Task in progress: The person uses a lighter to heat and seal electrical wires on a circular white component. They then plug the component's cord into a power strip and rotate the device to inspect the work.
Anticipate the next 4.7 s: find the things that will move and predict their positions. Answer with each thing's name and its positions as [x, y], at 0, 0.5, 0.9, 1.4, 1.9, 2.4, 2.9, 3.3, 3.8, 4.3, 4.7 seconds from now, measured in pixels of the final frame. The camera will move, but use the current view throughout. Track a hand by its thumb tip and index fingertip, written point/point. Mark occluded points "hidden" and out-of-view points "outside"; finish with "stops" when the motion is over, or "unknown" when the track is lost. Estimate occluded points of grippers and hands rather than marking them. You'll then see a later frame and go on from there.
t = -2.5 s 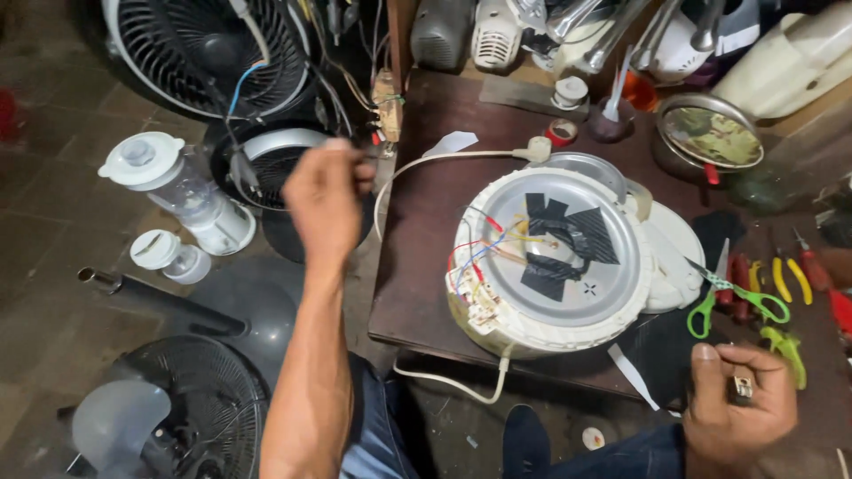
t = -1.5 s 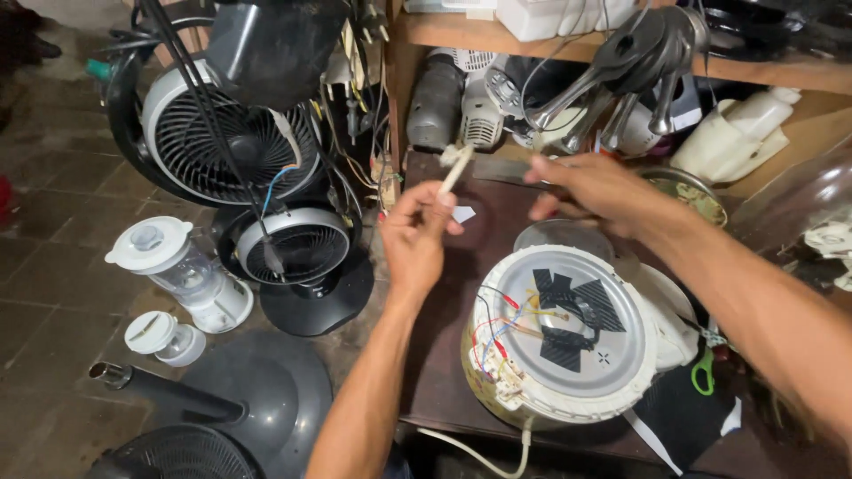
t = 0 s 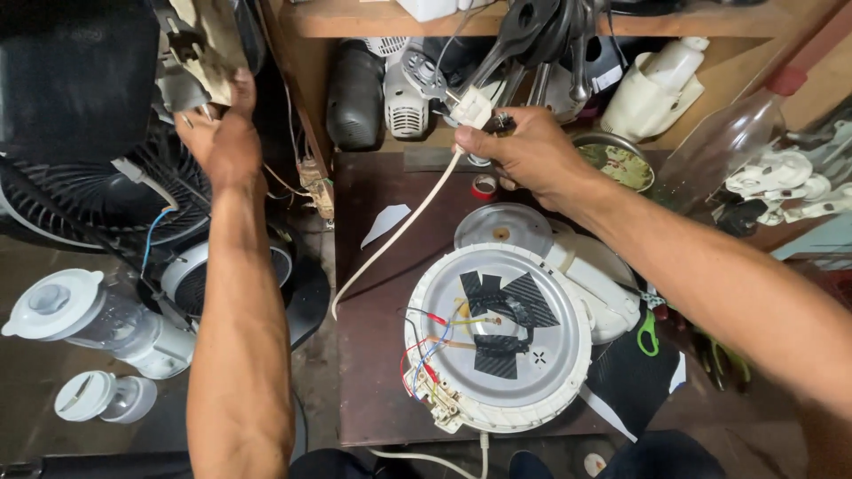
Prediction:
round white rice cooker with yellow floral sides: [498, 338] [498, 338] [498, 338] [498, 338] [498, 338] [498, 338] [498, 338] [498, 338] [493, 336] [512, 321] [512, 314]
white power plug with cord: [471, 109] [449, 97] [379, 112] [349, 121] [353, 118] [344, 132] [343, 130] [277, 102] stops
beige power strip: [206, 47] [285, 48] [306, 61] [308, 73] [318, 75] [330, 77] [332, 82] [253, 98] stops
small lighter with metal top: [502, 124] [485, 118] [428, 112] [389, 118] [391, 117] [384, 97] [374, 100] [650, 189] [627, 338] [624, 330] [622, 324]
left hand: [244, 71]/[192, 82] [271, 85]/[301, 70] [276, 92]/[329, 78] [283, 112]/[319, 96] [294, 116]/[328, 104] [287, 111]/[353, 86] [284, 119]/[346, 95] [208, 263]/[214, 229] [387, 393]/[379, 343] [432, 386]/[404, 325] [448, 361]/[420, 312]
right hand: [457, 137]/[464, 145] [440, 118]/[450, 124] [369, 146]/[390, 118] [345, 160]/[362, 137] [342, 156]/[363, 137] [323, 174]/[326, 115] [320, 170]/[332, 114] [584, 196]/[588, 178] [595, 365]/[595, 294] [598, 347]/[594, 314] [593, 340]/[587, 309]

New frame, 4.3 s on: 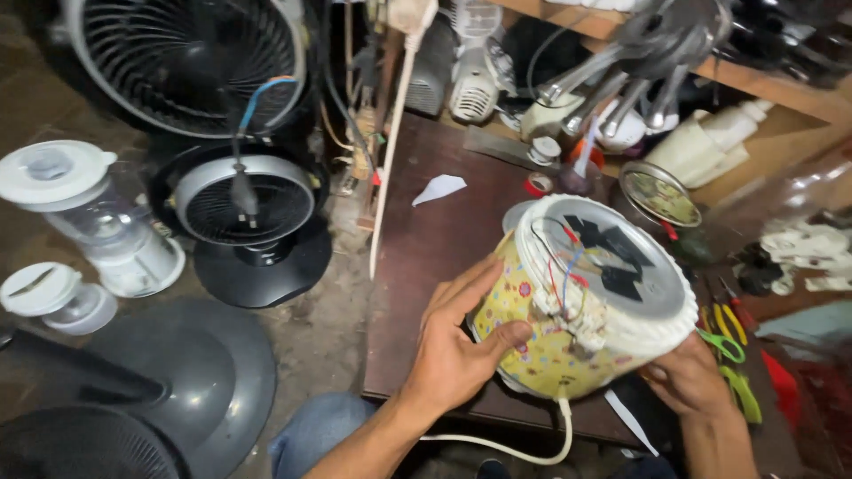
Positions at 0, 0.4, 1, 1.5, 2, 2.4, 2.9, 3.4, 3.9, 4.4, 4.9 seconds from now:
round white rice cooker with yellow floral sides: [586, 298] [588, 291] [589, 288] [568, 297] [555, 299] [557, 299] [568, 295] [557, 288] [562, 284] [534, 286] [526, 282]
small lighter with metal top: [674, 341] [673, 334] [673, 332] [653, 360] [637, 376] [636, 381] [644, 376] [639, 376] [645, 373] [575, 456] [628, 385]
left hand: [529, 329]/[502, 263] [544, 310]/[518, 256] [546, 299]/[521, 250] [501, 312]/[489, 260] [506, 310]/[498, 258] [503, 309]/[492, 260] [508, 308]/[499, 256] [482, 301]/[481, 259] [478, 310]/[473, 287] [443, 282]/[476, 257] [464, 355]/[461, 329]
right hand: [637, 354]/[639, 321] [638, 345]/[636, 314] [642, 344]/[634, 311] [614, 366]/[623, 317] [600, 385]/[614, 339] [603, 379]/[614, 342] [606, 370]/[619, 331] [609, 376]/[624, 381] [609, 368]/[619, 330] [541, 455]/[573, 386] [601, 379]/[595, 328]

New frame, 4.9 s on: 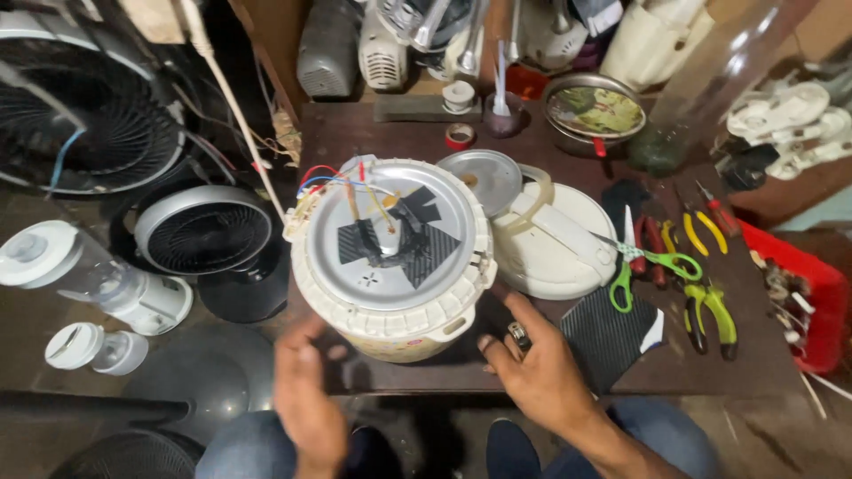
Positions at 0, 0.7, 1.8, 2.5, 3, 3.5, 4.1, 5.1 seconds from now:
round white rice cooker with yellow floral sides: [391, 257] [393, 253] [373, 245] [372, 250] [395, 242] [383, 239] stops
small lighter with metal top: [519, 338] [485, 346] [449, 413] [443, 422] [468, 377] [486, 345] [482, 343] hidden
left hand: [304, 349]/[319, 321] [308, 314]/[311, 288] [296, 263]/[304, 252] [312, 264]/[304, 255] [312, 236]/[324, 245] [254, 221]/[284, 216] [265, 224]/[292, 218] [259, 222]/[283, 216]
right hand: [485, 338]/[483, 285] [448, 359]/[460, 311] [414, 430]/[426, 333] [403, 439]/[420, 342] [466, 404]/[429, 378] [487, 358]/[488, 320] [485, 359]/[484, 351] [465, 361]/[461, 339]

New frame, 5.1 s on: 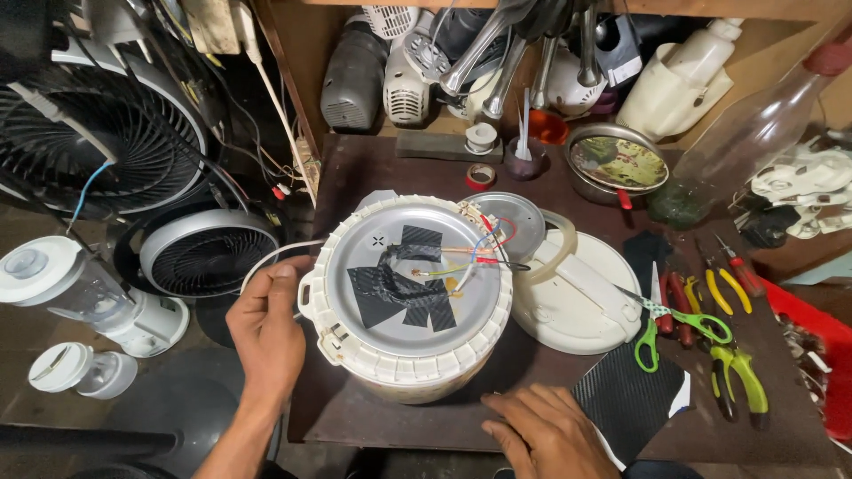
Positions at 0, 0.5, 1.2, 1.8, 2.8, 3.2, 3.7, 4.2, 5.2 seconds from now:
left hand: [286, 270]/[310, 263] [284, 272]/[308, 264] [284, 272]/[311, 266] [284, 271]/[314, 268] [284, 272]/[312, 269] [297, 344]/[295, 295] [320, 350]/[285, 282] [322, 345]/[284, 277] [327, 285]/[386, 249]
right hand: [489, 426]/[484, 399] [485, 430]/[481, 401] [483, 433]/[480, 404] [484, 432]/[482, 407] [484, 428]/[481, 412] [484, 412]/[485, 410] [470, 407]/[488, 391] [450, 393]/[496, 384] [453, 365]/[497, 362]

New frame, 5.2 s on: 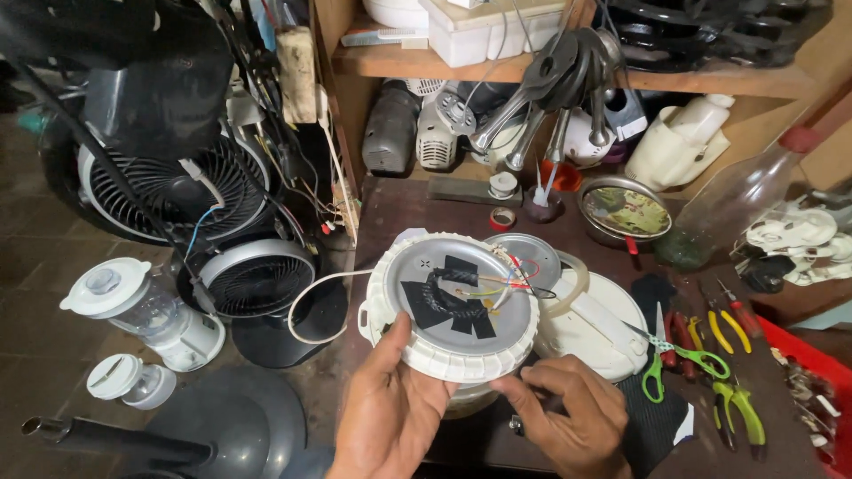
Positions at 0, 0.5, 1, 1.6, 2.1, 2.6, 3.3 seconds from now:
left hand: [402, 315]/[442, 288] [397, 316]/[439, 293] [399, 316]/[434, 294] [399, 315]/[438, 295] [398, 319]/[440, 297] [396, 313]/[444, 294] [383, 301]/[444, 281]
right hand: [494, 381]/[529, 381] [489, 379]/[520, 383] [488, 379]/[512, 384] [486, 380]/[509, 361] [489, 369]/[490, 346] [516, 355]/[495, 341] [508, 361]/[497, 340]

